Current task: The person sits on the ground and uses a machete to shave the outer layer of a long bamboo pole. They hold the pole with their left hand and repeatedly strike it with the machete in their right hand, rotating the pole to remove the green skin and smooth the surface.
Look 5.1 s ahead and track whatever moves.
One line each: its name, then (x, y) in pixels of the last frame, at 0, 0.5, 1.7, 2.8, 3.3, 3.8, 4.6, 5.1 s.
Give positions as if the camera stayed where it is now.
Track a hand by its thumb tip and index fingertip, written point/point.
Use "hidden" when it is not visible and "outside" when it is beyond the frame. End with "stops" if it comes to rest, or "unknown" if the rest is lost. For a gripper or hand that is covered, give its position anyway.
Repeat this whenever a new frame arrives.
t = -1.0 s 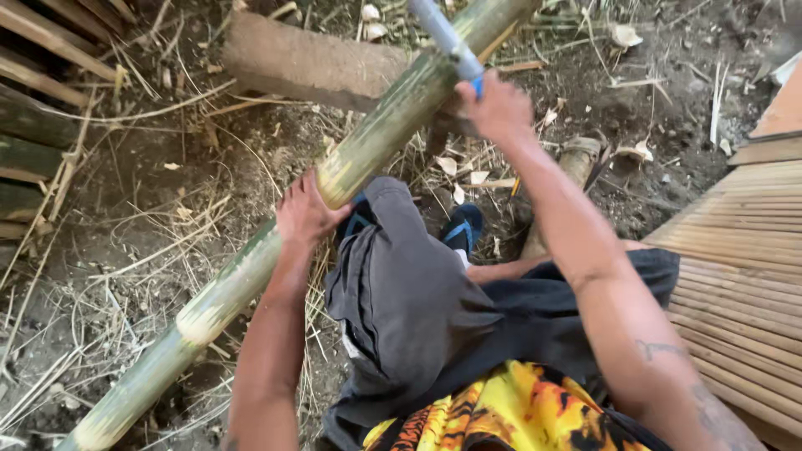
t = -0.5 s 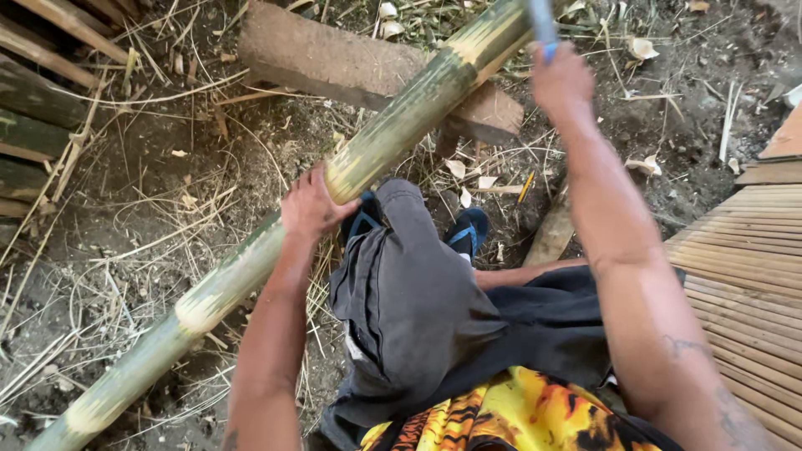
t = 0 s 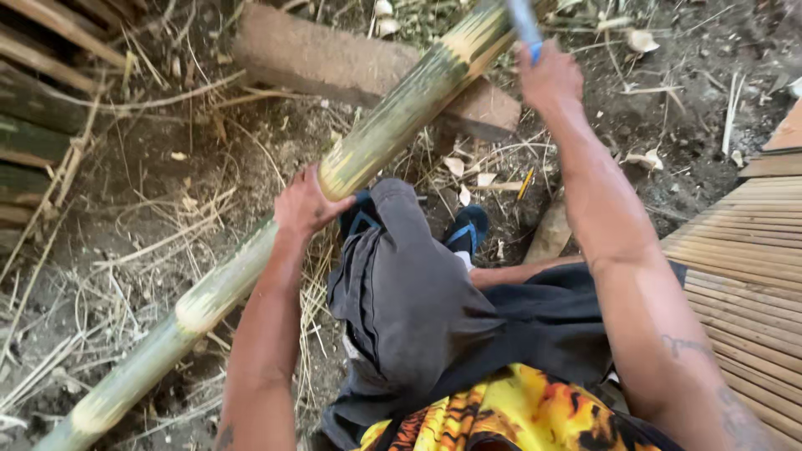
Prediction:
long green bamboo pole: (348, 165) (345, 168) (336, 186) (92, 256) outside (89, 100) (350, 184) (323, 194)
machete with blue-taped handle: (524, 23) (523, 29) (521, 147) (548, 207) (548, 207) (548, 207) (548, 207) (540, 147)
left hand: (355, 202)/(312, 163) (352, 204)/(314, 169) (312, 208)/(299, 195) outside outside (136, 184)/outside (275, 266)/(223, 233) (415, 163)/(392, 99)
right hand: (512, 54)/(529, 68) (503, 53)/(524, 64) (525, 137)/(543, 122) (275, 201)/(236, 123) outside outside (389, 159)/(390, 154) (495, 197)/(498, 201)

